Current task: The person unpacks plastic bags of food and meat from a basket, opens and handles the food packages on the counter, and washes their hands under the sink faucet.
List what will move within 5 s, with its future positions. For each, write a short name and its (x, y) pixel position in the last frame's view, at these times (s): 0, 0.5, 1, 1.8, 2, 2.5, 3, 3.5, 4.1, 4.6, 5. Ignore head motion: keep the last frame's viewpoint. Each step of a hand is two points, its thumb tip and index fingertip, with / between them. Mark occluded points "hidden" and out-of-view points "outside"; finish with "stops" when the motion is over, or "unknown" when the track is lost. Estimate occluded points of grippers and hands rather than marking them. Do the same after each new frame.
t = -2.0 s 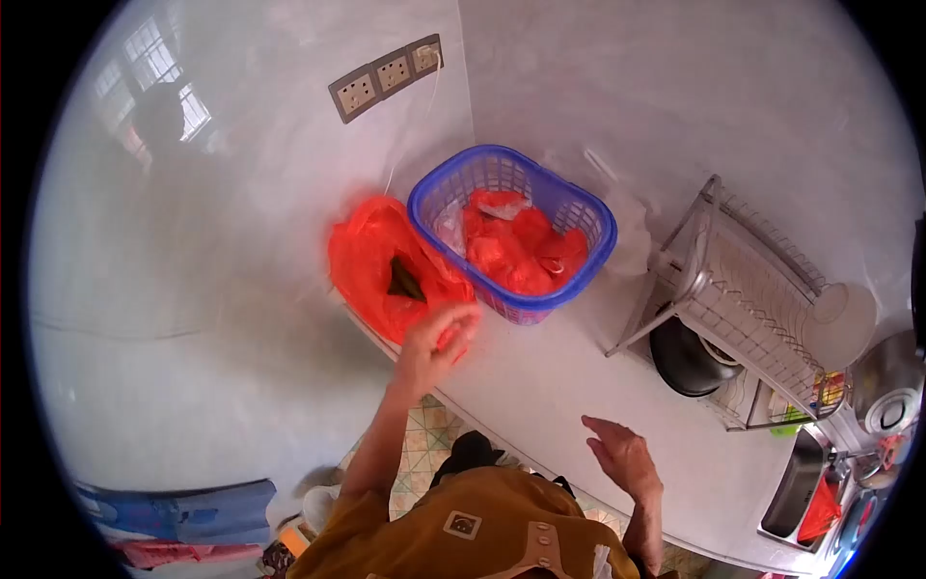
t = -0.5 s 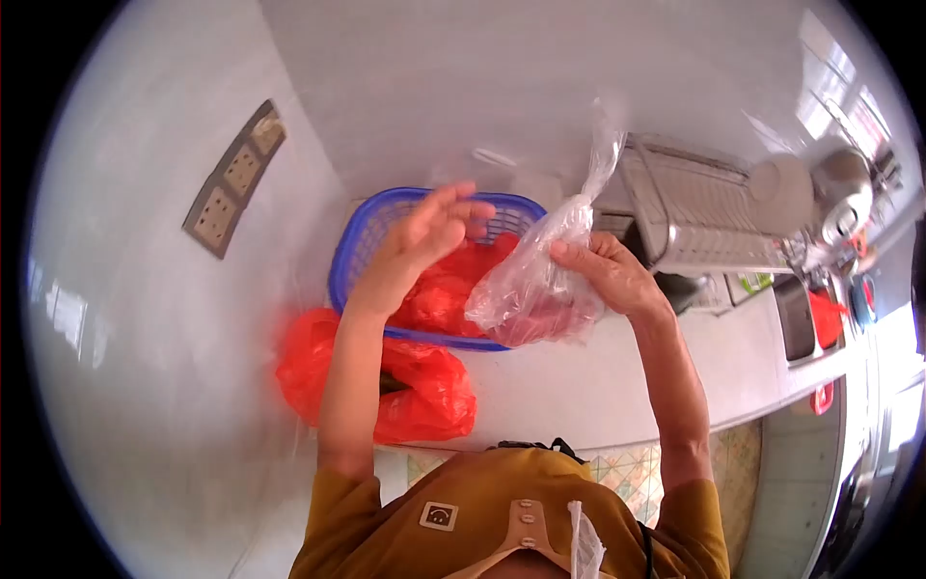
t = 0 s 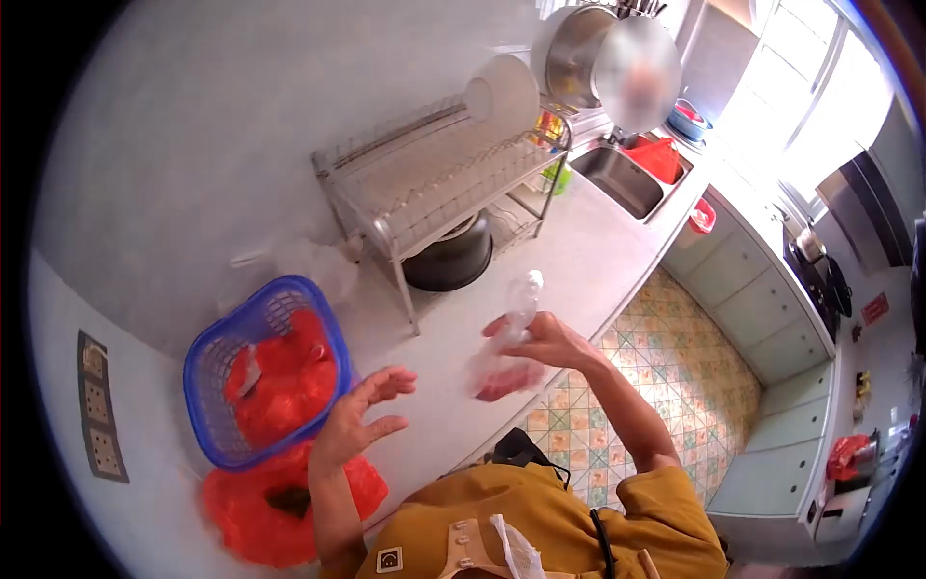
clear plastic bag with a narrow piece of meat: (508, 362) (622, 219) (590, 230) stops
red plastic bag of white food pieces: (282, 400) (282, 400) (282, 400) (282, 400) (285, 402) (301, 393) (231, 393) (301, 329) (653, 244) (702, 211) (716, 180)
left hand: (411, 429)/(402, 369) (474, 382)/(463, 347) (364, 489)/(347, 456) (271, 509)/(255, 484) (255, 485)/(242, 463) (256, 392)/(252, 376) (224, 408)/(209, 384) (311, 366)/(295, 306) (597, 269)/(594, 260) (670, 237)/(664, 229) (699, 193)/(699, 169)
right hand: (506, 348)/(492, 330) (615, 216)/(616, 200) (509, 306)/(491, 297) (308, 384)/(289, 372) (312, 373)/(294, 366) (314, 386)/(310, 368) (244, 367)/(248, 360) (295, 229)/(307, 246) (664, 191)/(654, 199) (710, 180)/(705, 191) (714, 173)/(710, 183)

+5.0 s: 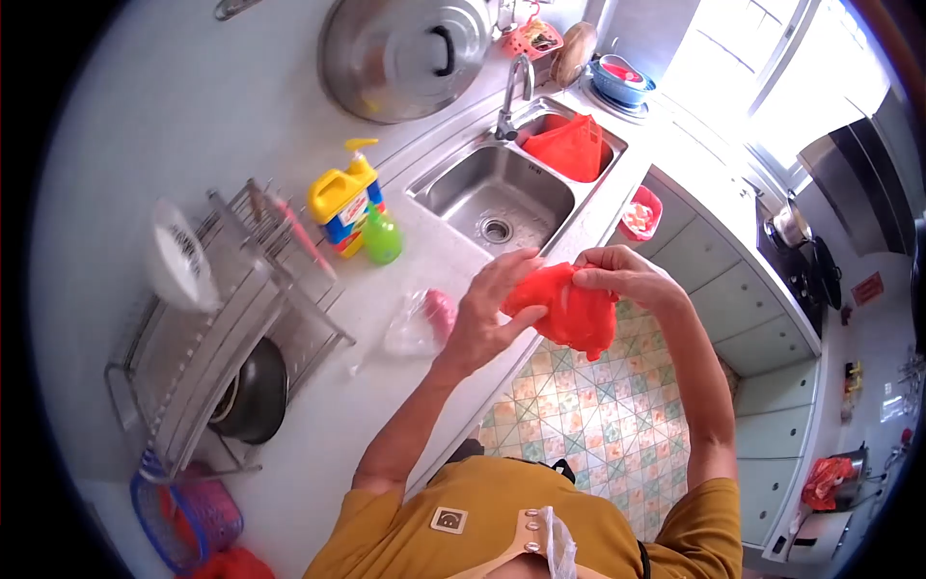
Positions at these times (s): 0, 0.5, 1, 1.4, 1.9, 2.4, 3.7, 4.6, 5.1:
red plastic bag of white food pieces: (567, 307) (641, 214) (670, 160) (676, 143) (709, 138) (706, 153) (712, 142) (703, 151) (695, 155)
left hand: (542, 315)/(540, 264) (629, 194)/(633, 182) (663, 145)/(660, 139) (673, 136)/(670, 134) (703, 130)/(702, 130) (697, 147)/(698, 145) (703, 138)/(693, 124) (699, 137)/(694, 115) (685, 147)/(687, 130)
right hand: (575, 273)/(574, 284) (647, 207)/(638, 195) (672, 145)/(670, 139) (689, 137)/(687, 134) (719, 135)/(717, 135) (713, 149)/(713, 150) (732, 152)/(726, 141) (717, 178)/(704, 166) (708, 174)/(696, 160)

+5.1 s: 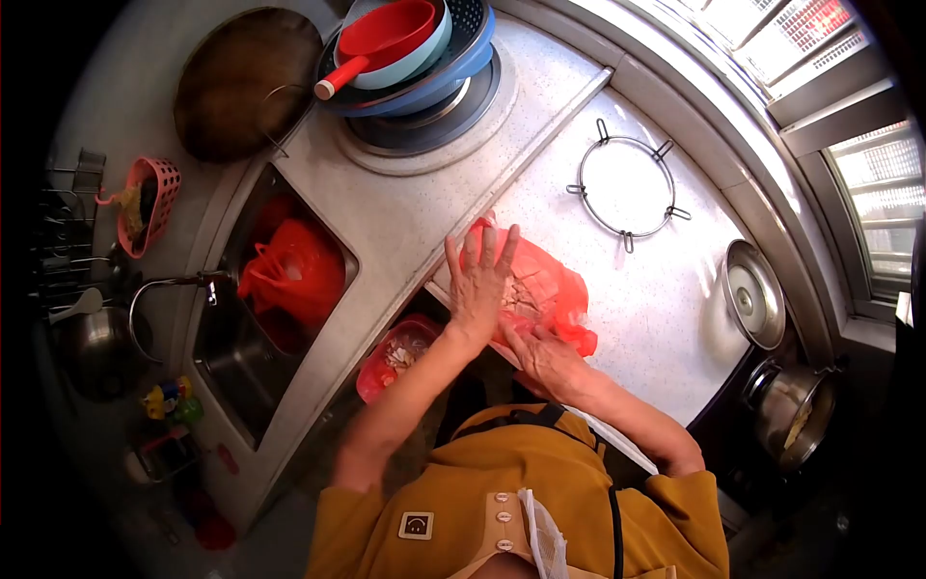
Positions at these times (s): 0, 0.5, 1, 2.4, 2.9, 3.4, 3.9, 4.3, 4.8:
left hand: (496, 274)/(509, 224) (488, 283)/(508, 238) (498, 279)/(521, 233) (486, 285)/(507, 225) (511, 312)/(437, 257) (477, 288)/(475, 276) (496, 280)/(480, 268) (483, 275)/(479, 273) (490, 276)/(499, 269)
right hand: (522, 378)/(507, 328) (550, 378)/(559, 346) (567, 295)/(567, 249) (588, 310)/(613, 254) (507, 355)/(508, 301) (515, 376)/(502, 327) (555, 330)/(596, 277) (582, 311)/(592, 277) (590, 318)/(583, 282)

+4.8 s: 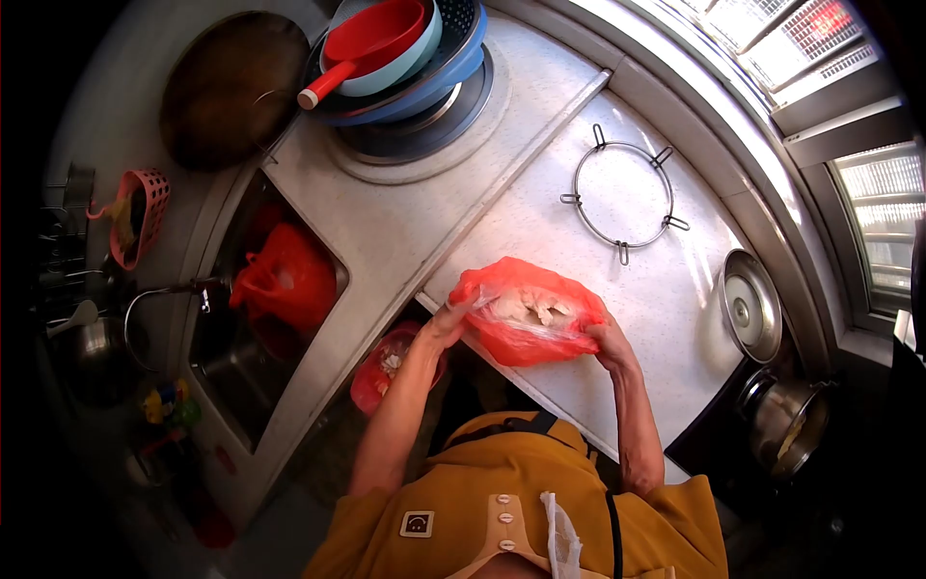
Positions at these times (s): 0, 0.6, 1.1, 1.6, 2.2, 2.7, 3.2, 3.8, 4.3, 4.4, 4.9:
red plastic bag of white food pieces: (528, 311) (618, 314) (676, 330) (688, 327) (702, 332) (690, 337) (692, 328) (703, 338) (700, 339) stops
left hand: (481, 289)/(490, 280) (586, 292)/(594, 281) (654, 304)/(659, 298) (659, 312)/(652, 288) (668, 334)/(678, 323) (642, 326)/(646, 306) (658, 320)/(666, 301) (669, 331)/(686, 303) (665, 336)/(663, 324) (657, 334)/(654, 320) (653, 337)/(648, 326)
right hand: (582, 332)/(576, 294) (657, 342)/(652, 302) (703, 358)/(706, 320) (710, 358)/(723, 343) (651, 384)/(673, 350) (659, 393)/(670, 379) (708, 334)/(719, 318) (713, 362)/(720, 346) (702, 372)/(706, 362) stops

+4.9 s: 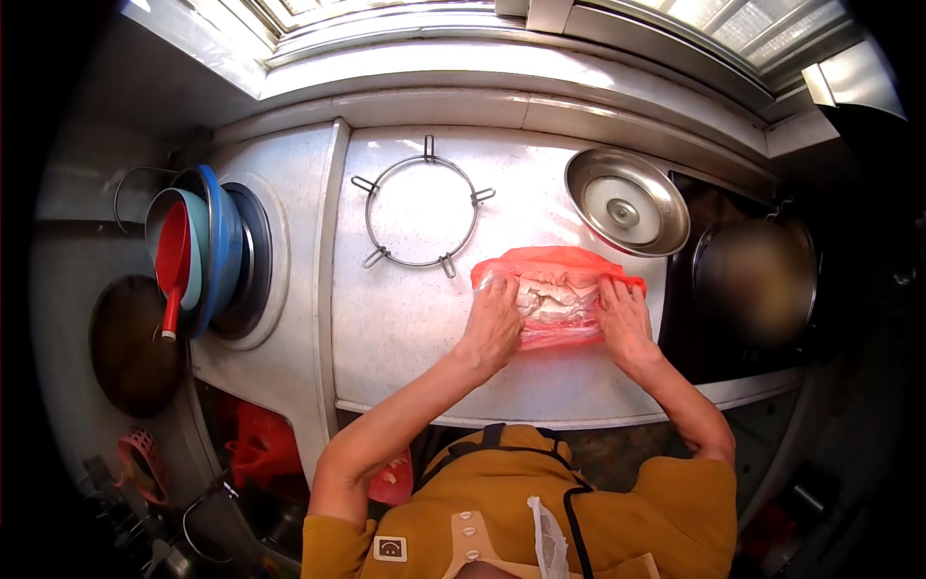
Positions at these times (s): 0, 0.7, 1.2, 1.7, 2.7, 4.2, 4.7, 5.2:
left hand: (515, 325)/(507, 317) (543, 376)/(523, 340) (521, 319)/(523, 296) (445, 461)/(436, 434) outside outside outside outside
right hand: (603, 319)/(604, 304) (590, 341)/(581, 335) (563, 286)/(550, 259) (466, 422)/(437, 405) outside outside outside outside

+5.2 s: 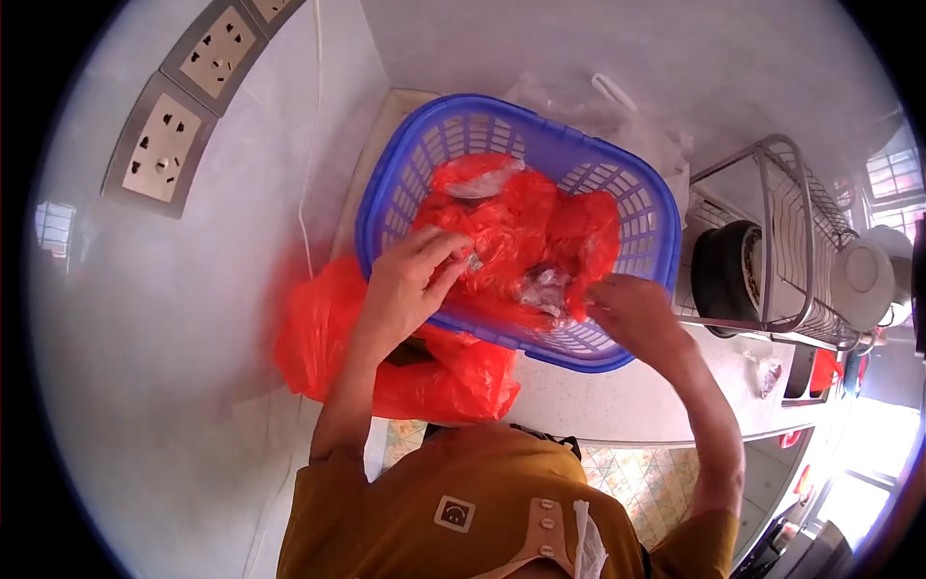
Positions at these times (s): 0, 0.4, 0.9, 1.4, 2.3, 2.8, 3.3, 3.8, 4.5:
clear plastic bag with a thick chunk of meat: (546, 289) (537, 285) (546, 280) (553, 287) (760, 448) (747, 466) (759, 455) (769, 460) (776, 407)
left hand: (461, 266)/(466, 244) (460, 261)/(462, 239) (459, 259)/(458, 237) (460, 260)/(457, 238) (681, 417)/(724, 339) (745, 440)/(744, 438) (762, 437)/(758, 439) (769, 450)/(762, 451) (735, 443)/(738, 427)
right hand: (597, 312)/(596, 304) (536, 297)/(542, 297) (555, 237)/(548, 242) (580, 235)/(589, 248) unknown

